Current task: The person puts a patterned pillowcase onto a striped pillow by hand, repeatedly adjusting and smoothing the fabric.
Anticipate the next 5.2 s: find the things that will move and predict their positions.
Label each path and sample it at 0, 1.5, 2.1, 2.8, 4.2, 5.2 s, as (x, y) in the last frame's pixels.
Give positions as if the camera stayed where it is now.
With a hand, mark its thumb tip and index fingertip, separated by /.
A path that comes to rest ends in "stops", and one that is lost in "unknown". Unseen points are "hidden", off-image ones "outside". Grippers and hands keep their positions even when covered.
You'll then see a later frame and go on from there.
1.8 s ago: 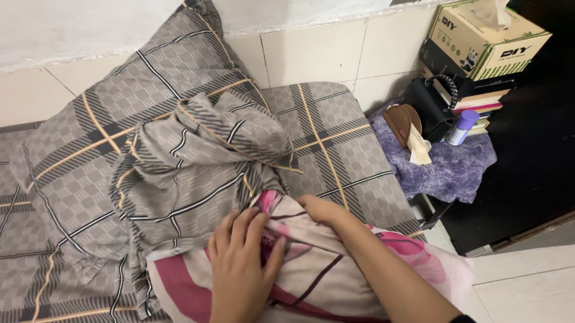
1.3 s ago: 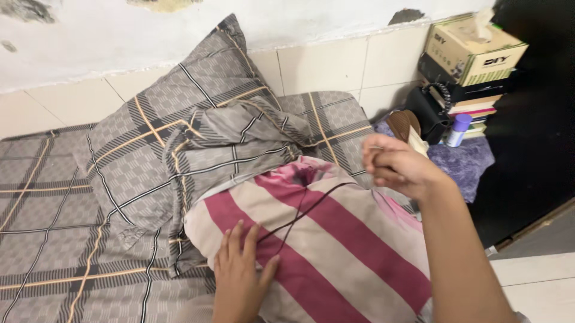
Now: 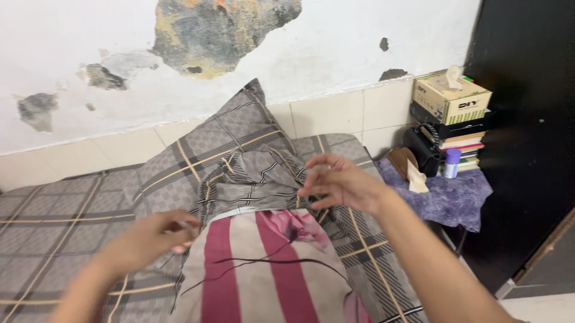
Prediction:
gray plaid pillowcase: (256, 184) (258, 192) (283, 165) (302, 184) (295, 205) (268, 207)
pink striped pillow: (265, 269) (259, 250) (268, 252) (279, 258) (267, 281) (271, 294)
left hand: (195, 233)/(197, 228) (308, 243)/(291, 205) (263, 178)/(247, 172) (262, 195)/(262, 185) (218, 232)/(220, 238) (309, 254)/(300, 233)
right hand: (320, 174)/(312, 166) (320, 242)/(310, 237) (322, 253)/(311, 251) (332, 222)/(320, 218) (300, 238)/(299, 239) (297, 226)/(294, 230)

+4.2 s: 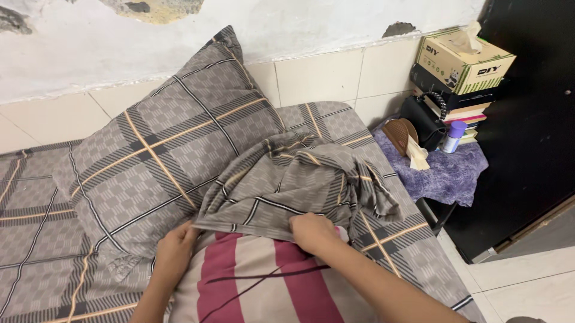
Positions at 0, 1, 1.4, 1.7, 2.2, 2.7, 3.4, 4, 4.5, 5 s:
gray plaid pillowcase: (287, 187) (256, 191) (259, 197) (257, 199) (261, 192) (241, 30) (248, 180) (258, 190) (291, 194) (292, 199)
pink striped pillow: (261, 283) (265, 294) (269, 298) (267, 303) (256, 295) (267, 220) (387, 249) (403, 262) (388, 288) (427, 265)
left hand: (194, 226)/(198, 231) (313, 254)/(298, 226) (308, 248)/(298, 240) (172, 271)/(163, 248) (192, 242)/(202, 248) (213, 9)/(169, 10) (298, 193)/(294, 189) (363, 181)/(356, 170) (359, 263)/(360, 253) (201, 186)/(195, 189)
right hand: (298, 229)/(295, 229) (292, 215)/(289, 219) (307, 233)/(303, 236) (306, 252)/(304, 255) (315, 265)/(306, 275) (299, 226)/(290, 190) (376, 171)/(347, 145) (393, 166)/(382, 162) (338, 203)/(322, 200) (328, 218)/(326, 215)

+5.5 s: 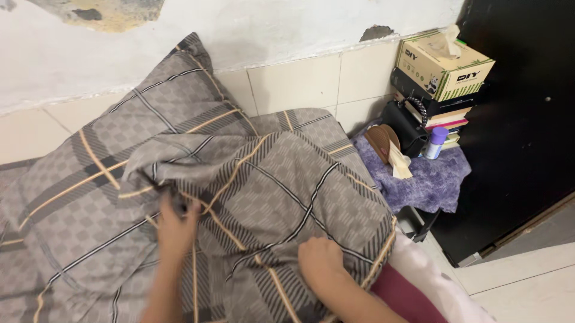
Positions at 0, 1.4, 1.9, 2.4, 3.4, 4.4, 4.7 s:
gray plaid pillowcase: (270, 211) (179, 250) (207, 247) (220, 243) (206, 234) (220, 171) (220, 178)
pink striped pillow: (413, 287) (413, 287) (413, 287) (413, 287) outside (280, 310) (280, 310)
left hand: (199, 203)/(163, 190) (286, 288)/(282, 286) (322, 272)/(320, 271) outside/(187, 303) (111, 296)/(130, 288) (225, 242)/(221, 224) (220, 230)/(212, 216)
right hand: (308, 255)/(310, 256) (316, 243)/(283, 218) (304, 246)/(278, 217) (270, 297)/(251, 283) (253, 303)/(216, 251) (296, 249)/(267, 198) (271, 266)/(237, 224)

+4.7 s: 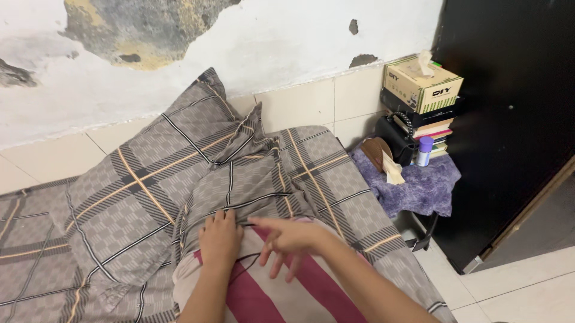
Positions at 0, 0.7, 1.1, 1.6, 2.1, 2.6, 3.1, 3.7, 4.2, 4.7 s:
gray plaid pillowcase: (238, 184) (223, 211) (224, 222) (218, 238) (219, 237) (216, 228) (217, 227) (213, 232) (215, 216) (229, 214)
pink striped pillow: (279, 283) (293, 301) (305, 307) (338, 290) (332, 294) (342, 279) (334, 270) (330, 277) (307, 269) (306, 276)
left hand: (238, 228)/(231, 216) (188, 287)/(186, 272) (191, 320)/(181, 305) (251, 280)/(251, 259) (308, 265)/(304, 262) (325, 258)/(325, 233) (324, 257)/(320, 246) (321, 268)/(296, 242) (290, 236)/(278, 212) (307, 238)/(286, 213)
right hand: (281, 251)/(253, 219) (281, 256)/(274, 231) (279, 273)/(276, 263) (288, 281)/(286, 279) (326, 242)/(341, 231) (327, 226)/(325, 205) (327, 247)/(324, 240) (339, 264)/(324, 261) (334, 255)/(324, 255) (347, 276)/(330, 273)

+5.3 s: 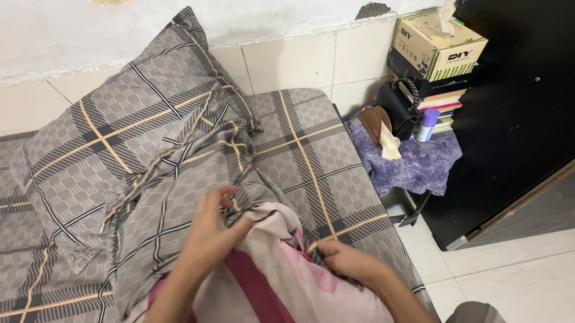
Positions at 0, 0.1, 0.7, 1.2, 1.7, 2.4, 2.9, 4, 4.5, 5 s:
gray plaid pillowcase: (189, 193) (184, 198) (201, 202) (194, 204) (201, 193) (198, 214) (210, 202) (231, 194) (223, 205) (234, 188)
pink striped pillow: (261, 278) (265, 280) (281, 281) (264, 290) outside outside (274, 321) (369, 284) stops
left hand: (246, 217)/(235, 193) (253, 223)/(238, 196) (300, 226)/(286, 223) (289, 220)/(289, 219) (145, 254)/(143, 236) (142, 292)/(134, 287) (169, 258)/(192, 269) (289, 220)/(256, 194) (296, 123)/(306, 133) (297, 193)/(292, 190)
right hand: (323, 269)/(304, 263) (320, 266)/(303, 264) (313, 269)/(305, 263) (323, 266)/(315, 261) (331, 235)/(314, 234) (219, 227)/(208, 224) (237, 259)/(223, 253) (357, 176)/(352, 170) (378, 183)/(362, 170) (385, 170)/(362, 158)

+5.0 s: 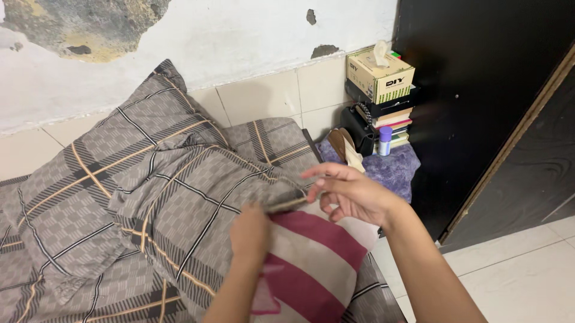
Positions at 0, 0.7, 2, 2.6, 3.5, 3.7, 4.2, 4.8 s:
gray plaid pillowcase: (202, 211) (207, 209) (236, 243) (211, 229) (224, 166) (222, 167) (231, 172) (234, 177)
pink striped pillow: (310, 265) (310, 265) (345, 303) (271, 320) (234, 263) (234, 263) (230, 278) (224, 278)
left hand: (263, 211)/(259, 209) (242, 266)/(234, 250) (206, 250)/(183, 238) (137, 182)/(133, 177) (239, 230)/(233, 201) (241, 207)/(239, 203) (255, 246)/(248, 237) (250, 273)/(247, 270)
right hand: (320, 180)/(304, 173) (286, 177)/(265, 170) (266, 195)/(255, 193) (283, 189)/(279, 176) (257, 208)/(251, 186) (256, 211)/(259, 190) (281, 218)/(278, 206) (278, 218)/(285, 196)

